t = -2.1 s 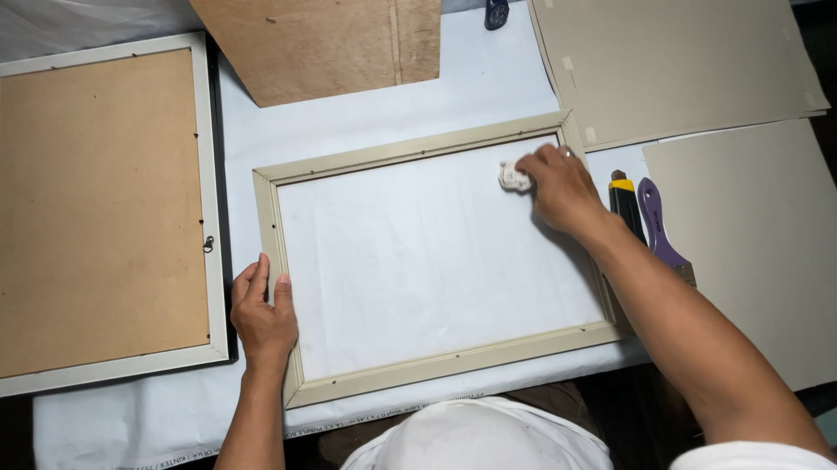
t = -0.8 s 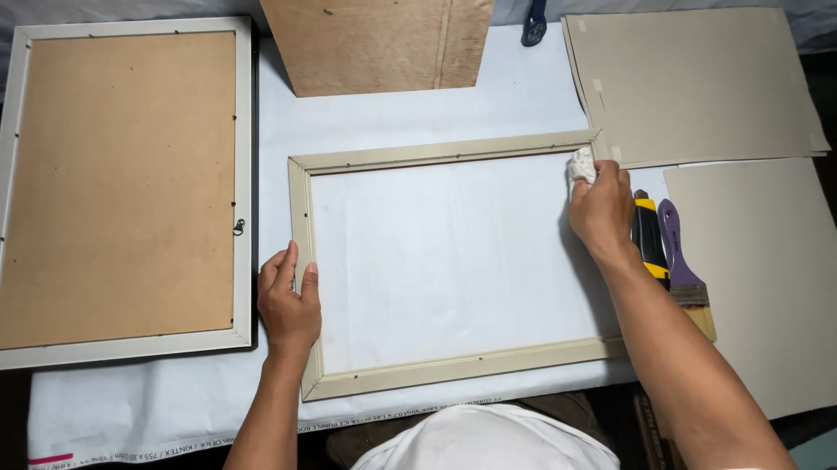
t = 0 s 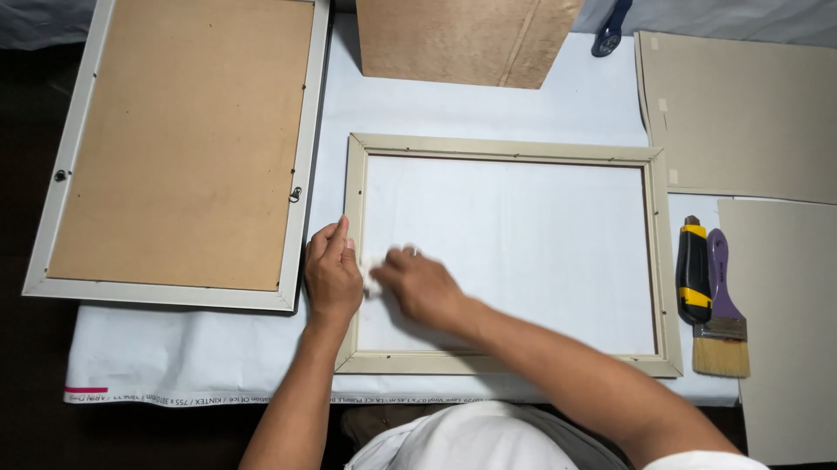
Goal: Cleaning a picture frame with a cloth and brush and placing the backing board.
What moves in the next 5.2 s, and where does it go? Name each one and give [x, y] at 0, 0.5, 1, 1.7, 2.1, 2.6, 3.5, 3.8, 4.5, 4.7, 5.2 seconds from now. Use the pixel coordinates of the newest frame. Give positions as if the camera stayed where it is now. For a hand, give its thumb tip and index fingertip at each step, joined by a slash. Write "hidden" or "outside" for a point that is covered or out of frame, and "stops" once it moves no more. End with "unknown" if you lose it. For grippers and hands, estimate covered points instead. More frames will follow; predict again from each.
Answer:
white cloth: [371, 278] [439, 281] [380, 170] [557, 175] [649, 265] [512, 265] [753, 199] [761, 208] [791, 260] [783, 268] [783, 268]
purple-handled paintbrush: [721, 309] [721, 309] [721, 309] [721, 309] [721, 309] [721, 309] [721, 309] [721, 309] [721, 309] [722, 303] [813, 228]
left hand: [348, 240]/[346, 216] [411, 263]/[428, 240] [378, 185]/[368, 176] [539, 186]/[540, 177] [634, 263]/[628, 261] [505, 245]/[499, 239] [369, 251]/[349, 234] [366, 270]/[340, 244] [364, 267]/[341, 239] stops
right hand: [381, 289]/[380, 280] [444, 268]/[428, 249] [608, 210]/[629, 190] [654, 193]/[660, 173] [634, 186]/[641, 171] [618, 241]/[623, 218] [743, 227]/[761, 205] [735, 281]/[746, 285] [789, 281]/[826, 259] [729, 298]/[746, 285] outside

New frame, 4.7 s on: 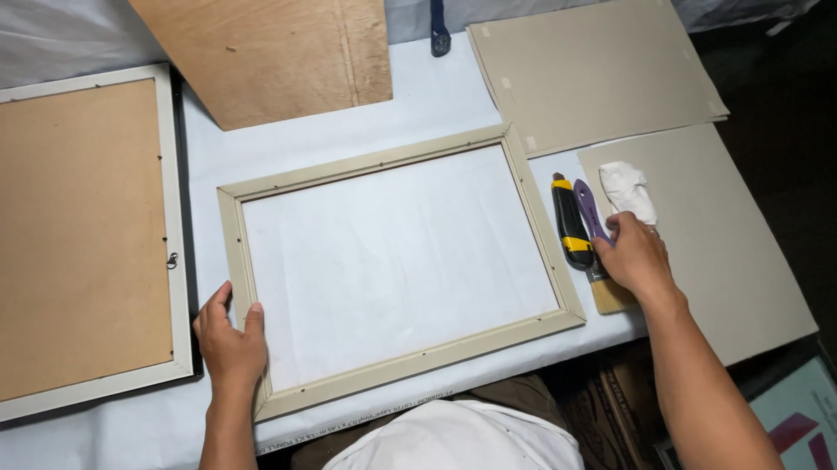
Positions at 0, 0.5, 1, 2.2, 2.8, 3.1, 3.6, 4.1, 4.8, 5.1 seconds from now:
purple-handled paintbrush: [599, 245] [626, 159] [535, 135] [266, 202] [227, 177] [231, 450] [279, 315] [538, 281] [527, 238] [290, 251]
left hand: [253, 308]/[226, 285] [249, 306]/[228, 282] [251, 305]/[232, 282] [248, 304]/[231, 278] [229, 302]/[208, 274] [86, 373]/[73, 360] [261, 357]/[240, 328] [256, 360]/[243, 331] stops
right hand: [597, 240]/[611, 224] [638, 152]/[644, 164] [529, 137]/[530, 130] [259, 218]/[252, 204] [228, 198]/[210, 182] outside [282, 343]/[265, 335] [545, 261]/[544, 272] [533, 227]/[528, 231] [287, 243]/[289, 244]

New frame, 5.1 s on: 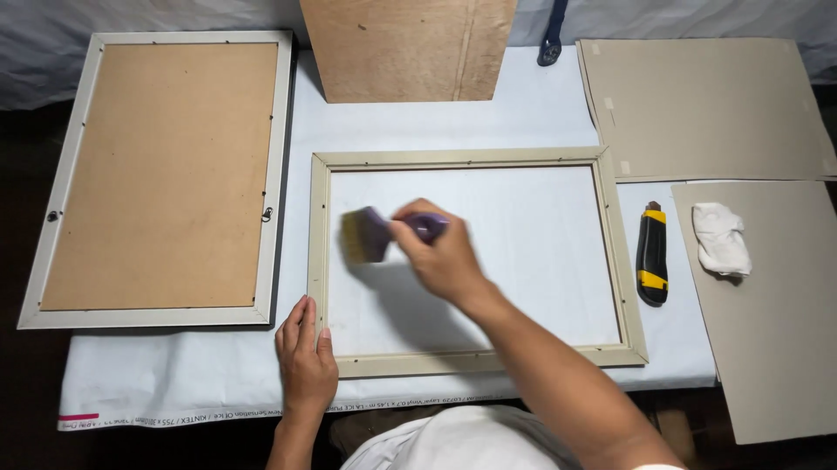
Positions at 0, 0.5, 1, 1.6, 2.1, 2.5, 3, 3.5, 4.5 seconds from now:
purple-handled paintbrush: [385, 232] [645, 155] [402, 122] [559, 94] [706, 285] [676, 239] [744, 303] [763, 239] [695, 292]
yellow and black utility knife: [653, 255] [653, 255] [653, 255] [653, 255] [653, 255] [699, 244] [715, 309] [737, 240] [663, 299]
right hand: [392, 224]/[392, 225] [661, 143]/[659, 150] [407, 106]/[411, 106] [567, 105]/[559, 94] [737, 275]/[728, 271] [685, 266]/[679, 240] [714, 348]/[719, 322] [735, 282]/[731, 260] [661, 333]/[670, 308]

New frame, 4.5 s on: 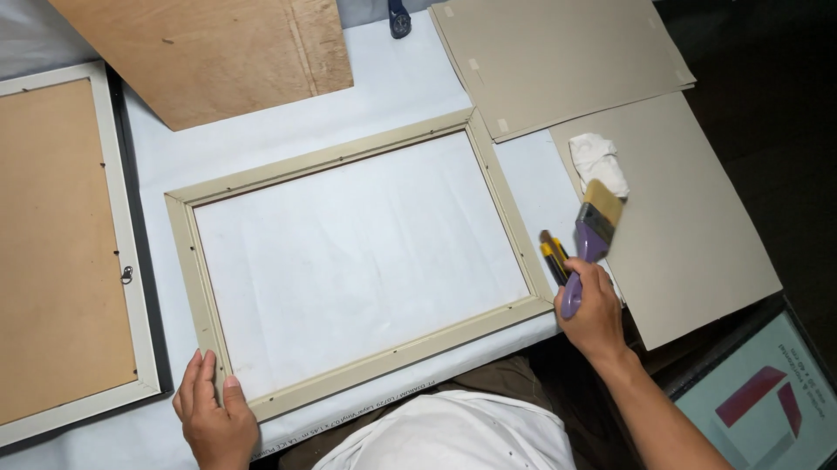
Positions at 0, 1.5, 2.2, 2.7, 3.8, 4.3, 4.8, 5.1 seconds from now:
purple-handled paintbrush: [592, 238] [521, 309] [345, 463] [595, 357] [549, 269] stops
yellow and black utility knife: [556, 258] [614, 220] stops
taped gray backing board: [560, 56] [560, 56] [560, 56] [560, 56] [560, 56] [558, 43] [370, 216] [352, 233]
left hand: [227, 380]/[209, 355] [223, 386]/[201, 361] [224, 377]/[190, 353] [223, 376]/[196, 350] [219, 375]/[187, 354] [217, 366]/[179, 345] [272, 285]/[269, 265] [231, 297]/[216, 282]
right hand: [566, 289]/[568, 263] [571, 329]/[560, 324] outside/[371, 469] [635, 354]/[630, 351] [494, 140]/[503, 139] [517, 98]/[519, 109] [364, 310]/[356, 285] [503, 208]/[528, 186]

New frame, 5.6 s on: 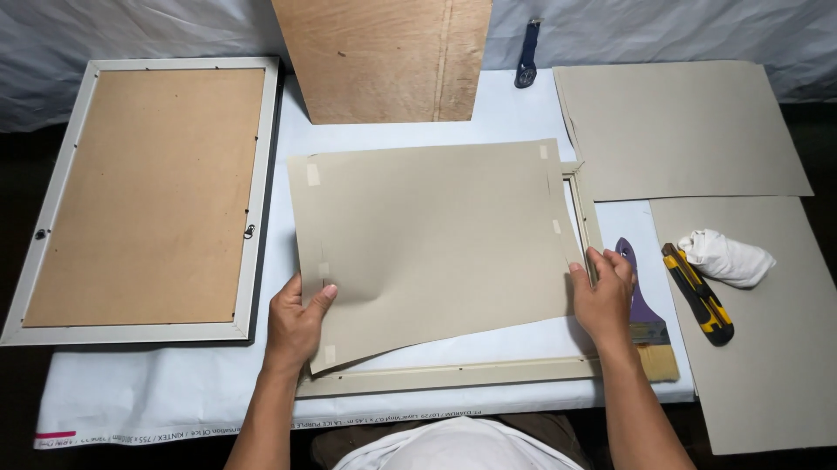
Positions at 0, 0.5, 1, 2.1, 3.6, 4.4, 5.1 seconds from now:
taped gray backing board: [435, 249] [486, 288] [466, 309] [449, 270] stops
left hand: [335, 282]/[336, 278] [285, 339]/[283, 334] [316, 317]/[297, 300] [320, 289]/[306, 268] [340, 220]/[320, 196] [338, 334]/[309, 301] [303, 365]/[287, 356]
right hand: [575, 267]/[589, 253] [622, 291]/[630, 251] [618, 306]/[635, 289] [584, 284]/[592, 263] [601, 283]/[590, 258] [573, 319]/[587, 287] [606, 351]/[627, 336]

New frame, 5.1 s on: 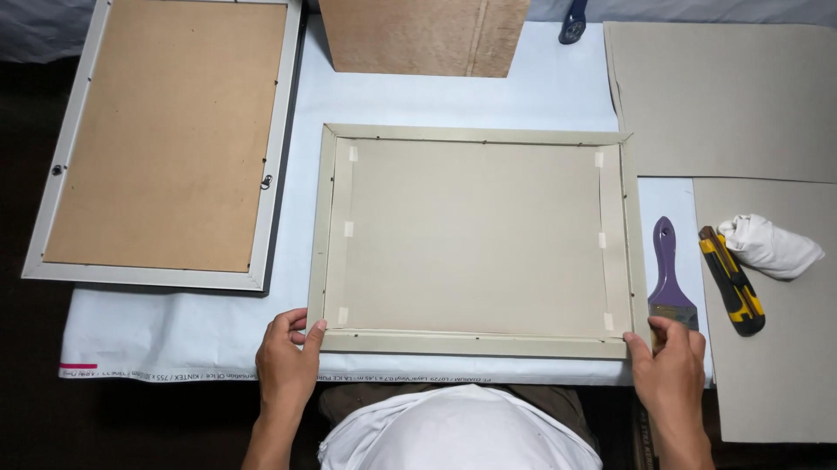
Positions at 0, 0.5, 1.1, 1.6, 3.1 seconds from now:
left hand: [320, 324]/[305, 314] [324, 326]/[302, 308] [335, 290]/[310, 263] [381, 178]/[349, 149] [360, 307]/[339, 265]
right hand: [630, 335]/[653, 321] [675, 270]/[689, 257] [650, 277]/[657, 257] [570, 181]/[601, 157] [593, 301]/[619, 261]

